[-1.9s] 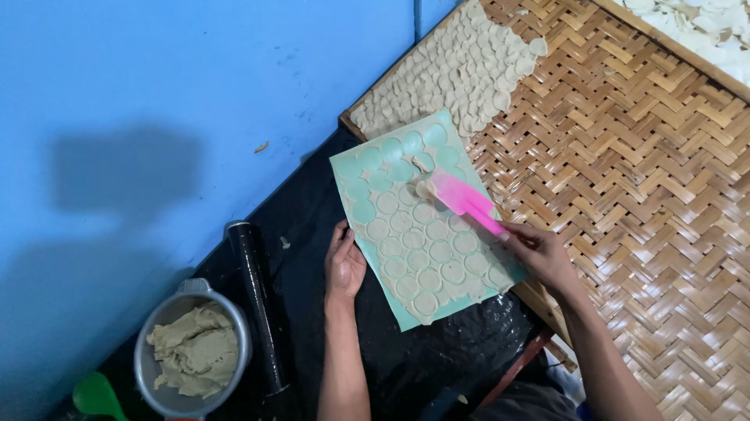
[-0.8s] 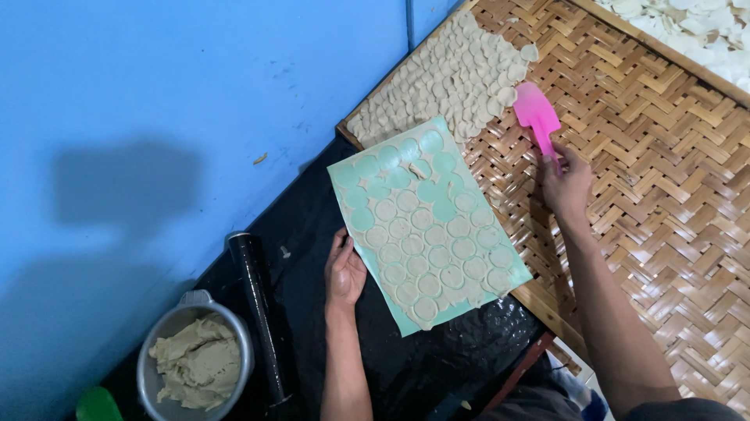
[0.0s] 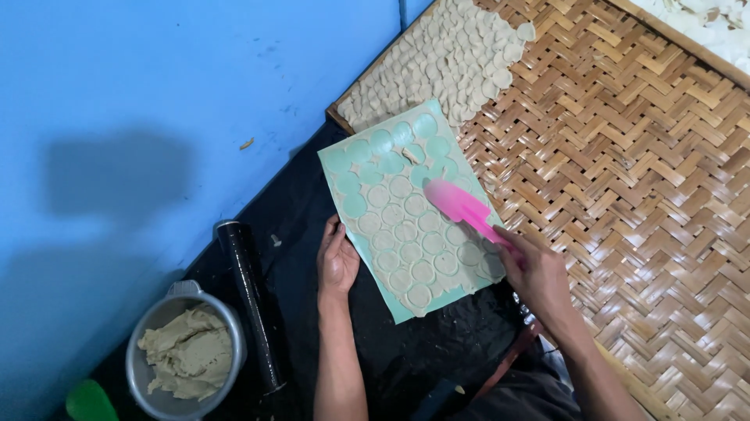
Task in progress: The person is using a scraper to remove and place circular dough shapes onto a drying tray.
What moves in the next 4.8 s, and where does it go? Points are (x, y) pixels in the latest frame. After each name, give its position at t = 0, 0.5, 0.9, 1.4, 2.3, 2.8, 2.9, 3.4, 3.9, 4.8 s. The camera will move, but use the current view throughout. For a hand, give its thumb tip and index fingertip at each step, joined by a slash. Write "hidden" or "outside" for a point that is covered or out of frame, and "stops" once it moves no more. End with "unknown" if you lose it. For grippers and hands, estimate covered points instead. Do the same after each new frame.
pink plastic scraper: (462, 207) (463, 212) (465, 213) (461, 213) (457, 208) (454, 201) (473, 184) (534, 97) (531, 87) (441, 215)
round dough piece: (416, 205) (416, 204) (416, 205) (415, 205) (415, 206) (419, 191) (438, 167) (510, 74) stops
right hand: (499, 248)/(497, 229) (504, 252)/(498, 233) (509, 249)/(501, 231) (505, 251)/(497, 230) (495, 245)/(492, 225) (498, 242)/(490, 229) (510, 226)/(504, 216) (544, 140)/(545, 133) (550, 136)/(550, 113) (484, 258)/(477, 233)

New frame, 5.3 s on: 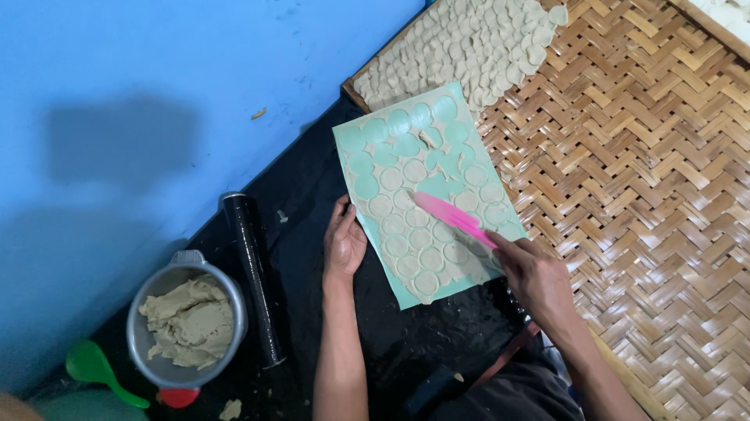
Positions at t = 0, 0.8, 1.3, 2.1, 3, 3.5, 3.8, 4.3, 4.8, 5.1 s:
pink plastic scraper: (450, 215) (446, 204) (440, 206) (513, 138) (575, 72) (480, 152) (430, 210) (434, 200) (419, 206) (418, 206)
round dough piece: (404, 199) (404, 198) (406, 196) (486, 110) (544, 46) stops
right hand: (496, 254)/(487, 232) (490, 248)/(482, 226) (485, 245)/(476, 226) (536, 192)/(531, 178) (581, 119)/(590, 102) (513, 204)/(512, 182) (472, 250)/(467, 226) (472, 248)/(465, 222) (460, 246)/(454, 223) (463, 244)/(455, 221)

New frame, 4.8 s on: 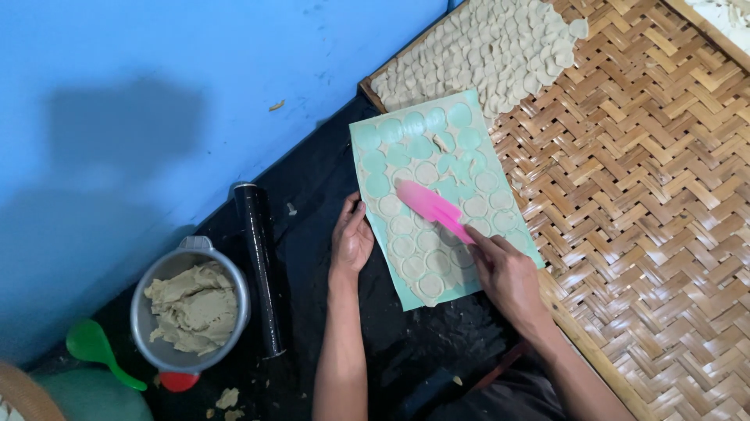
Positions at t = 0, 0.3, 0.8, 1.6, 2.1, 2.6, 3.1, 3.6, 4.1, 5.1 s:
pink plastic scraper: (432, 208) (431, 208) (423, 219) (597, 100) (608, 77) (530, 133) (453, 188) (450, 184) (448, 186) (454, 184)
round dough piece: (390, 205) (388, 206) (381, 210) (577, 69) (573, 47) (573, 47) (573, 47) (573, 47) (573, 47) hidden
dough scrap: (402, 178) (401, 178) (402, 179) (404, 180) (405, 182) (407, 174) (406, 173) (406, 174) (403, 175) (418, 164)
left hand: (361, 205)/(366, 192) (359, 204)/(366, 192) (360, 205)/(365, 193) (362, 205)/(366, 196) (363, 207)/(366, 197) (375, 223)/(370, 186) stops
right hand: (471, 251)/(466, 227) (473, 249)/(467, 225) (468, 249)/(459, 231) (597, 150)/(599, 140) (607, 125)/(616, 107) (547, 191)/(550, 163) (487, 236)/(484, 210) (483, 231)/(481, 205) (481, 231)/(477, 208) (499, 227)/(484, 212)

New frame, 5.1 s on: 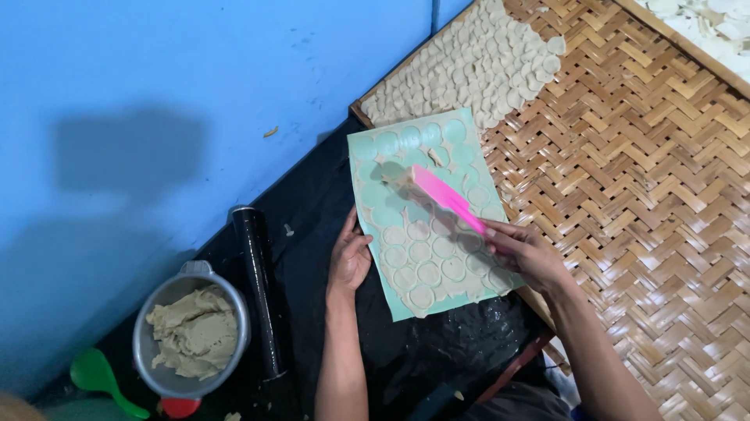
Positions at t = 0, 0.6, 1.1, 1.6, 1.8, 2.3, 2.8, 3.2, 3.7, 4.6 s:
pink plastic scraper: (445, 196) (434, 204) (445, 196) (429, 218) (460, 200) (463, 200) (454, 198) (448, 201) (492, 166) (590, 78)
round dough piece: hidden hidden hidden (420, 186) (418, 185) (419, 186) (419, 185) (416, 184) (465, 139) (562, 56)
dough scrap: (409, 179) (398, 193) (397, 200) (389, 206) stops
right hand: (491, 237)/(477, 223) (482, 243)/(467, 229) (480, 238)/(476, 220) (471, 256)/(466, 233) (489, 247)/(488, 224) (494, 246)/(490, 223) (487, 239)/(484, 220) (490, 243)/(482, 229) (521, 216)/(511, 205) (597, 121)/(606, 104)

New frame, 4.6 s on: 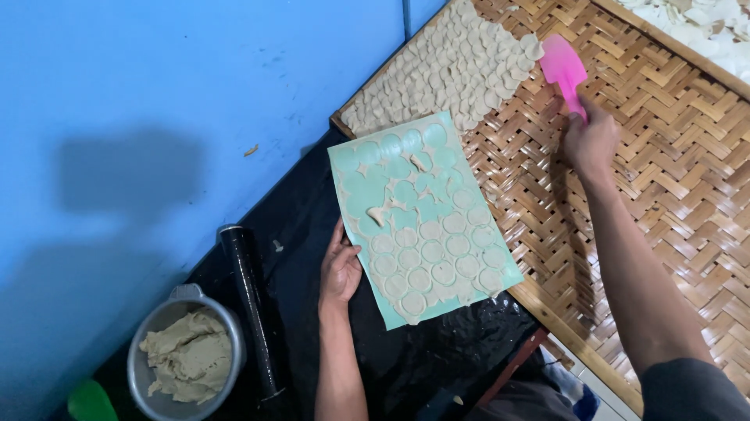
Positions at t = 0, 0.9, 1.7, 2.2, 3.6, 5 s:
pink plastic scraper: (565, 70) (493, 193) (491, 199) (484, 198) (567, 57) (493, 193)
mint green plastic sheet: (422, 220) (410, 209) (410, 210) (411, 210) (410, 214) (390, 195)
round dough piece: (463, 200) (448, 188) (448, 189) (447, 188) (540, 38) (537, 37)
round dough piece: (478, 215) (463, 203) (462, 205) (463, 206) (467, 209) (445, 182)
dough scrap: (377, 215) (366, 205) (366, 206) (366, 206) (367, 211) (348, 198)
left hand: (356, 249)/(349, 213) (346, 240)/(339, 211) (346, 240)/(339, 211) (346, 240)/(340, 211) (347, 244)/(341, 215) (332, 232)/(334, 209)
right hand: (575, 112)/(583, 95) (524, 236)/(525, 216) (526, 240)/(523, 218) (520, 238)/(521, 220) (577, 94)/(583, 82) (520, 240)/(524, 217)

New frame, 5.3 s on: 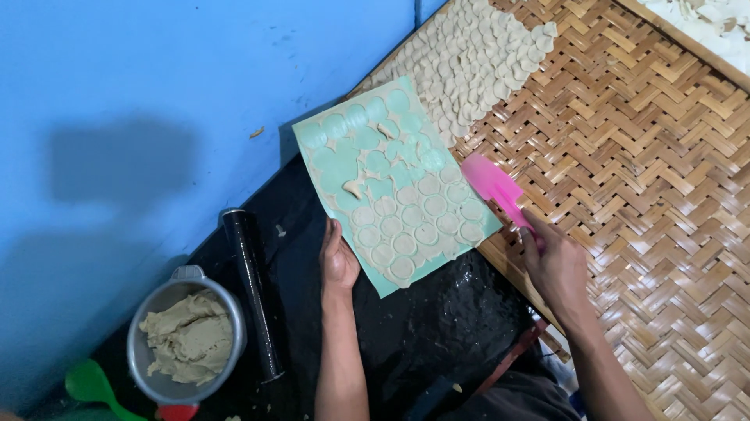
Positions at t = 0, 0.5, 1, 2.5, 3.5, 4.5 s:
pink plastic scraper: (496, 186) (490, 188) (481, 186) (585, 67) (476, 194) (476, 193)
round dough piece: (450, 174) (452, 174) (448, 164) (558, 37) stops
right hand: (524, 234)/(526, 213) (521, 230)/(521, 211) (519, 227)/(509, 219) (596, 126)/(605, 100) (508, 232)/(507, 214) (509, 232)/(507, 212)

